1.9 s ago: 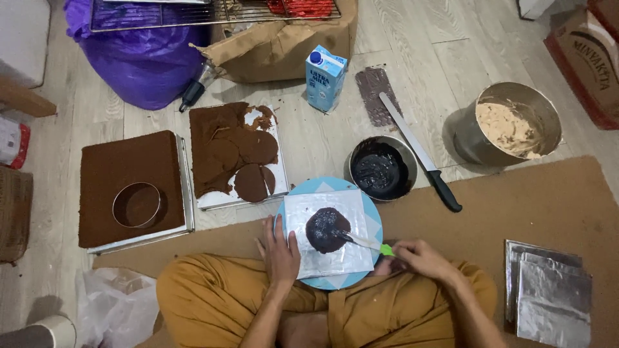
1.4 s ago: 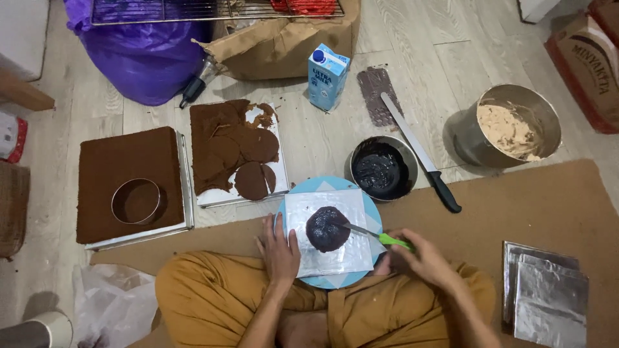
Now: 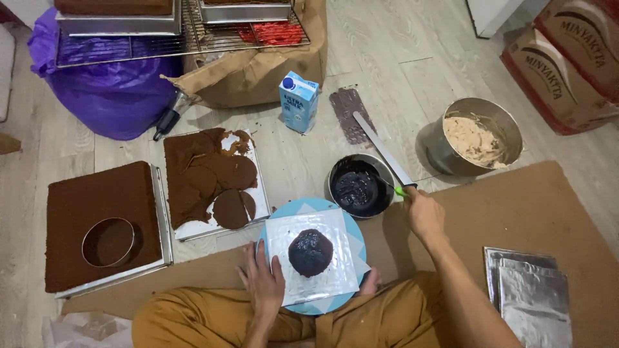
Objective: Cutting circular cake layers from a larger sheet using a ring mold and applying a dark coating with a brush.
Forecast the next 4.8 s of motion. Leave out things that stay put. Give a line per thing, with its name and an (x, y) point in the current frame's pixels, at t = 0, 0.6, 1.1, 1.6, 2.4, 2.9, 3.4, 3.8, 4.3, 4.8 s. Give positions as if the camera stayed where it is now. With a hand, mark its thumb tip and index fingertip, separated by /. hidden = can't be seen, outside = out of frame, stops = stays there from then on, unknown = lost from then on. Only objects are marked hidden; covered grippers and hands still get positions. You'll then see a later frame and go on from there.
green-handled spatula: (393, 188) (376, 197) (371, 206) (373, 241) (375, 254) (356, 247) (354, 240) (356, 262) (356, 267) (339, 271)
right hand: (407, 198)/(403, 193) (388, 200)/(386, 199) (387, 213)/(380, 211) (398, 248)/(387, 248) (402, 265)/(389, 253) (378, 255)/(367, 249) (373, 252)/(367, 243) (375, 274)/(368, 265) (375, 278)/(368, 273) (355, 284)/(347, 270)

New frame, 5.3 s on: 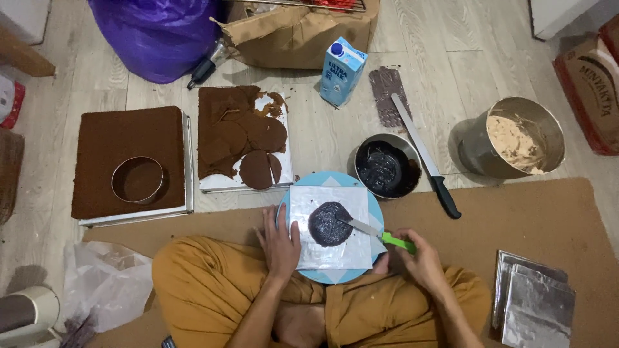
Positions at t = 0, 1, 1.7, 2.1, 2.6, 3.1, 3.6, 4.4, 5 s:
green-handled spatula: (381, 235) (405, 191) (401, 172) (407, 173) stops
round chocolate cake layer: (256, 169) (256, 169) (256, 169) (256, 169) (261, 170) (260, 171) (259, 170) (259, 167) (320, 198)
left hand: (294, 223)/(285, 206) (291, 222)/(284, 205) (252, 200)/(243, 191) (246, 180)/(238, 175) (262, 176)/(248, 173) (245, 169)/(240, 171) (254, 191)/(249, 189) (264, 167)/(249, 176) (320, 199)/(308, 187)
right hand: (398, 250)/(394, 237) (413, 203)/(416, 191) (417, 173)/(416, 177) (334, 167)/(330, 157) (276, 171)/(281, 166) (279, 169)/(284, 161) (277, 172)/(276, 172) (283, 162)/(286, 159) (337, 195)/(334, 181)

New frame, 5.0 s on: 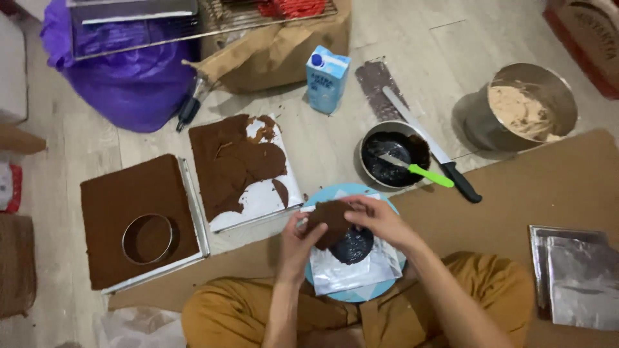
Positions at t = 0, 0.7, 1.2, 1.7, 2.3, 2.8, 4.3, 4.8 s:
round chocolate cake layer: (329, 222) (348, 235) (348, 230) (349, 228) (350, 232) (348, 231) (347, 228) (342, 226)
left hand: (329, 224)/(314, 212) (338, 244)/(328, 233) (323, 221)/(331, 211) (320, 214)/(327, 207) (336, 216)/(341, 205) (333, 221)/(337, 214) (331, 208)/(332, 200) (327, 211)/(338, 212)
right hand: (346, 215)/(340, 200) (364, 230)/(364, 220) (370, 236)/(377, 217) (363, 247)/(373, 223) (364, 246)/(370, 222) (364, 245)/(369, 224) (365, 242)/(370, 220) (354, 226)/(349, 207)

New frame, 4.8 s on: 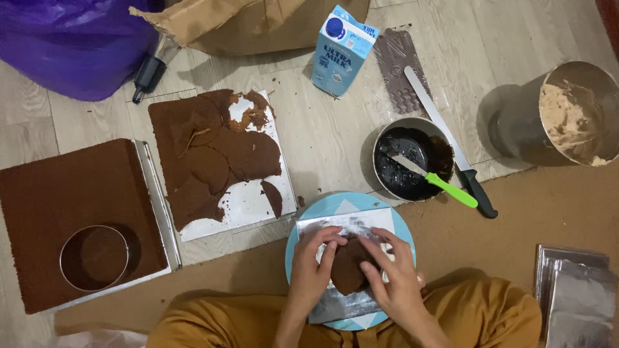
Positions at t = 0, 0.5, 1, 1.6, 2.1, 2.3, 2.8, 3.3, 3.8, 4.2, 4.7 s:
round chocolate cake layer: (352, 266) (353, 268) (351, 267) (352, 265) (353, 262) (349, 263) (354, 258) (348, 247) (355, 251) (357, 255) (354, 259)
left hand: (333, 240)/(345, 240) (344, 243)/(351, 229) (344, 244)/(351, 226) (328, 233)/(328, 237) (256, 225)/(254, 202) (318, 241)/(322, 229) (345, 255)/(339, 238) (346, 287)/(328, 258) (348, 291)/(318, 261) (349, 297)/(329, 263) (334, 288)/(316, 255)
right hand: (366, 263)/(361, 237) (360, 270)/(354, 253) (361, 265)/(356, 237) (365, 262)/(362, 235) (375, 262)/(374, 234) (359, 272)/(355, 244) (403, 280)/(402, 255) (383, 265)/(377, 249) (381, 276)/(382, 250) (366, 259)/(364, 240) (351, 240)/(351, 219)

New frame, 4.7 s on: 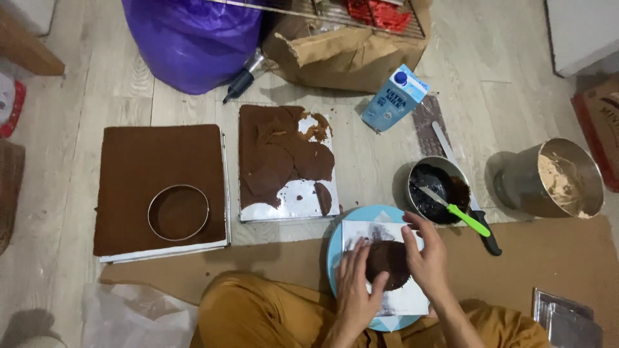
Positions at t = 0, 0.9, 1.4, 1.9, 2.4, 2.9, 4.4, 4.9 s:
small chocolate cake sliver: (323, 198) (390, 239) (422, 311) (417, 291) (410, 283) (409, 284) hidden (425, 283)
left hand: (384, 271)/(368, 244) (329, 268)/(325, 255) (413, 316)/(399, 302) (398, 309)/(393, 295) (390, 292)/(389, 289) (387, 290)/(384, 286) (416, 269)/(425, 249) (416, 292)/(414, 264)
right hand: (406, 228)/(403, 215) (389, 247)/(383, 230) (428, 317)/(417, 302) (413, 291)/(416, 295) (412, 286)/(414, 282) (418, 284)/(415, 278) (423, 291)/(422, 271) (479, 260)/(485, 240)

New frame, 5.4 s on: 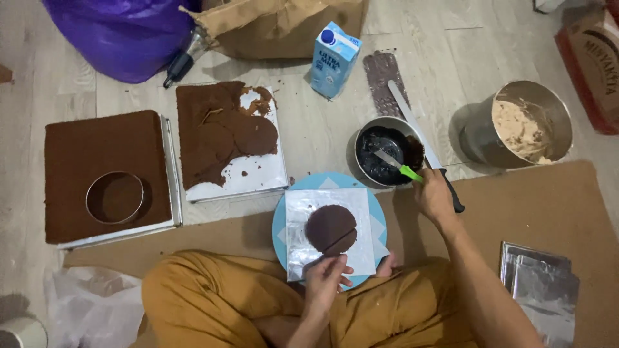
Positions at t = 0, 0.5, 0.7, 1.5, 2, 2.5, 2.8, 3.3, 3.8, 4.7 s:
green-handled spatula: (402, 168) (430, 193) (429, 207) (389, 237) (383, 229) (392, 221) (395, 218) (379, 219) (414, 195) (409, 170)
right hand: (417, 181)/(419, 174) (440, 206)/(443, 202) (447, 218)/(446, 211) (408, 244)/(405, 236) (400, 231)/(402, 226) (415, 219)/(415, 220) (430, 212)/(432, 218) (401, 211)/(409, 216) (435, 193)/(445, 201) (416, 184)/(421, 179)

